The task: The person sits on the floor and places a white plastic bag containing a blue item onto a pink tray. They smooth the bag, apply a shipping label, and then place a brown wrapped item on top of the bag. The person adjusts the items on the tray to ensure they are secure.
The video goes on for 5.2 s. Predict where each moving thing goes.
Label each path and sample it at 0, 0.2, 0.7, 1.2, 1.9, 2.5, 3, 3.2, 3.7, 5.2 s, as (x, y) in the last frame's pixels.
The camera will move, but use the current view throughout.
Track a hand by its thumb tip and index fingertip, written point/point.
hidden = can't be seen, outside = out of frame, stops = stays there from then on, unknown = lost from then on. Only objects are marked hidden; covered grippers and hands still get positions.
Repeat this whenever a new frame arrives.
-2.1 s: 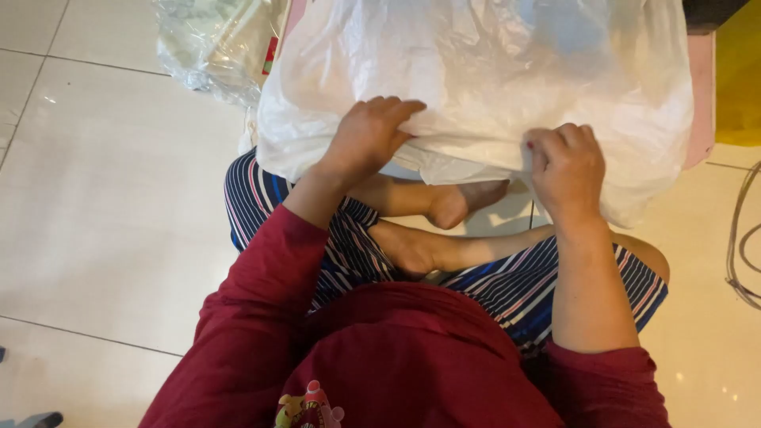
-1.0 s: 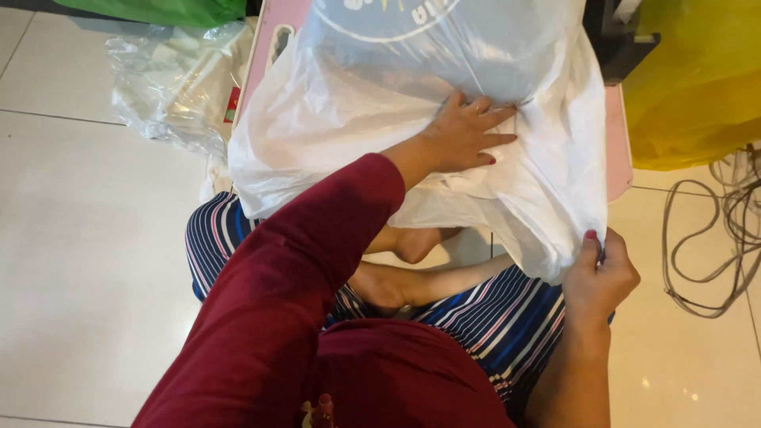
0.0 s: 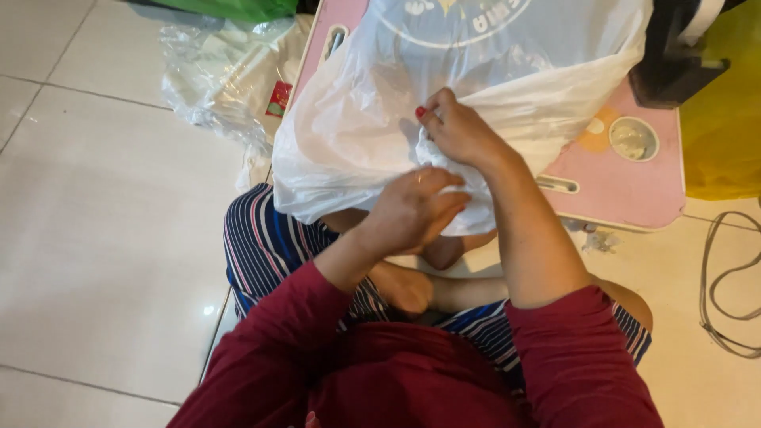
white plastic bag containing a blue printed garment: (470, 83) (473, 78) (466, 82) (467, 81) (469, 81) (469, 78) (458, 84) (458, 84) (455, 113) (494, 61)
left hand: (464, 207)/(470, 198) (471, 167)/(467, 165) (443, 177)/(449, 164) (458, 178)/(478, 126) (470, 186)/(479, 140) (468, 190)/(481, 137) (468, 189)/(480, 139) (469, 189)/(479, 139) (434, 169)/(444, 138) (499, 149)/(506, 144)
right hand: (425, 115)/(430, 111) (457, 100)/(446, 113) (442, 136)/(442, 104) (556, 131)/(561, 121) (553, 138)/(551, 147) (665, 188)/(660, 181) (651, 180)/(689, 204) (669, 183)/(693, 197) (448, 159)/(435, 118) (421, 170)/(430, 145)

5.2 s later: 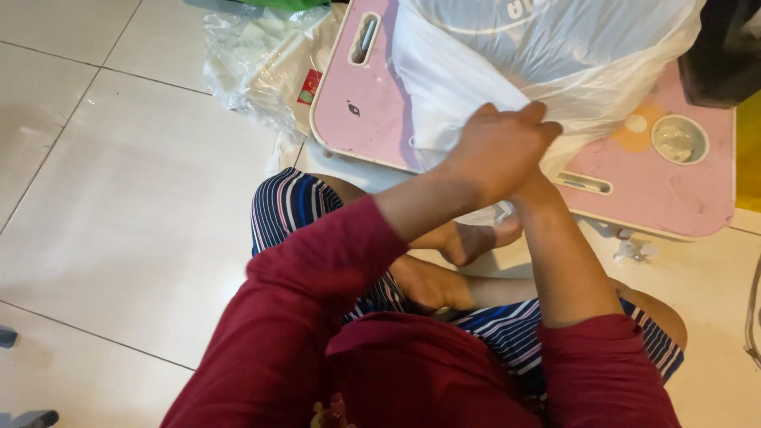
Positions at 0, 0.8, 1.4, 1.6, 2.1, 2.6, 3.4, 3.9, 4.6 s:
white plastic bag containing a blue printed garment: (535, 59) (530, 66) (525, 54) (523, 47) (531, 56) (521, 65) (524, 74) (531, 60) (522, 45)
left hand: (536, 146)/(543, 141) (513, 140)/(526, 126) (498, 169)/(523, 132) (502, 173)/(519, 133) (423, 128)/(437, 69) (448, 188)/(467, 117) (427, 219)/(475, 128) (438, 122)/(430, 124) (445, 129)/(428, 135)
right hand: (453, 167)/(462, 143) (459, 161)/(462, 127) (482, 175)/(472, 150) (487, 157)/(484, 130) (500, 176)/(487, 148) (493, 188)/(495, 136) (514, 200)/(510, 179) (543, 156)/(549, 183) (526, 155)/(510, 142)

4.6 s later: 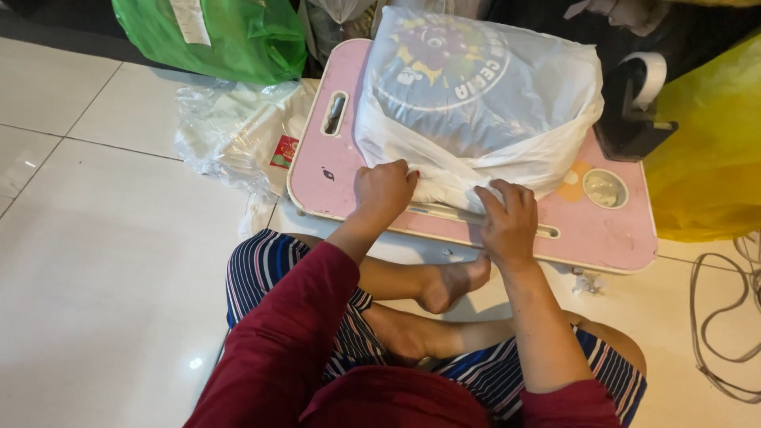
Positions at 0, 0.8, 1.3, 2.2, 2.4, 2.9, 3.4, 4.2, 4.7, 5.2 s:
white plastic bag containing a blue printed garment: (478, 105) (481, 102) (485, 125) (490, 122) (493, 123) (487, 124) (489, 130) (500, 127) (496, 129) (489, 129)
left hand: (416, 175)/(401, 181) (414, 183)/(421, 179) (419, 198)/(424, 176) (451, 148)/(443, 145) (456, 152)/(448, 143) (477, 171)/(498, 128) (477, 166)/(496, 134) stops
right hand: (490, 199)/(475, 188) (493, 202)/(485, 199) (510, 190)/(503, 188) (524, 165)/(518, 154) (500, 164)/(499, 139) (513, 169)/(507, 146) (640, 157)/(641, 141) (647, 237)/(652, 222) (623, 230)/(619, 225) (630, 231)/(618, 222)

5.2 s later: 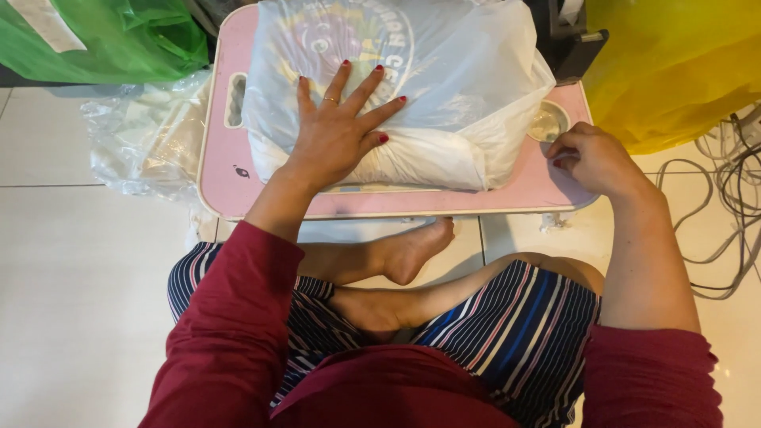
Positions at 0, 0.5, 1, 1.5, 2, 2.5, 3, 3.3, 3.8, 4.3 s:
left hand: (386, 136)/(399, 98) (386, 135)/(399, 96) (381, 137)/(396, 99) (380, 135)/(395, 96) (384, 139)/(396, 100) (388, 133)/(396, 102) (396, 142)/(393, 93) (394, 145)/(393, 85) (392, 155)/(374, 81) (388, 149)/(377, 106)
right hand: (566, 164)/(554, 157) (564, 155)/(554, 152) (550, 165)/(538, 160) (598, 157)/(588, 151) (423, 159)/(415, 148) (403, 136)/(400, 119) (405, 135)/(401, 116) (405, 120)/(406, 97) (414, 106)/(397, 82) (392, 127)/(394, 106)

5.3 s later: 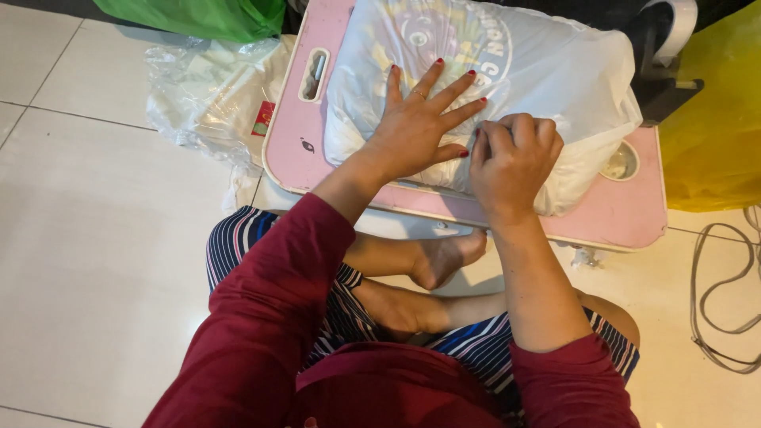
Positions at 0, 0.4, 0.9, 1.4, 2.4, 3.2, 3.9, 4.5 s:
white plastic bag containing a blue printed garment: (482, 97) (479, 98) (481, 103) (486, 109) (484, 109) (467, 108) (472, 123) (471, 113)
left hand: (462, 154)/(484, 101) (467, 159)/(482, 99) (456, 155)/(452, 109) (366, 147)/(358, 117) (386, 109)/(383, 77) (370, 63)/(346, 36) (329, 24)/(320, 49) outside/(354, 15)
right hand: (482, 131)/(481, 124) (474, 134)/(476, 129) (467, 137)/(492, 111) (578, 154)/(589, 128) (561, 151)/(574, 123) (583, 100)/(588, 98) (609, 54)/(620, 69) (606, 35)/(603, 64)

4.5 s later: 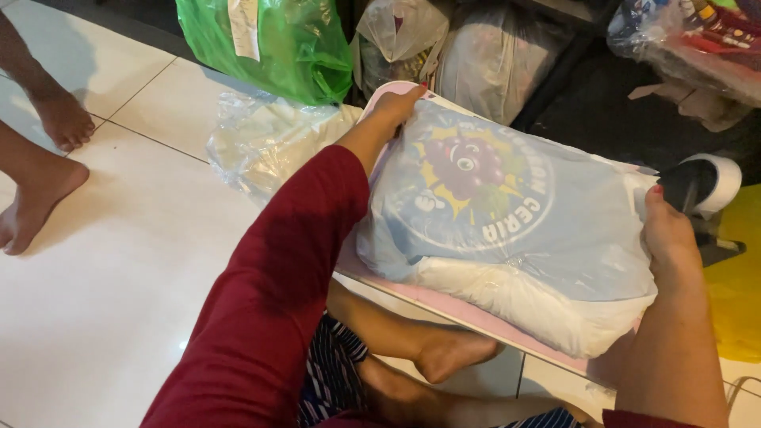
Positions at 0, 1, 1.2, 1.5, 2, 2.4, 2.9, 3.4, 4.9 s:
white plastic bag containing a blue printed garment: (509, 221) (518, 230) (513, 231) (514, 235) (510, 231) (509, 243) (503, 247) (502, 245) (479, 255)
left hand: (421, 86)/(414, 111) (408, 188)/(404, 171) (372, 187)/(373, 179) (390, 219)/(373, 227) (380, 225)/(371, 224) (429, 306)/(408, 249) (403, 263)/(406, 244) (416, 268)/(426, 257) (380, 191)/(377, 167)
right hand: (660, 187)/(652, 208) (632, 290)/(629, 286) (661, 320)/(649, 305) (617, 316)/(618, 320) (598, 323)/(605, 328) (536, 350)/(589, 328) (591, 349)/(598, 338) (588, 333)/(594, 338) (612, 290)/(619, 286)

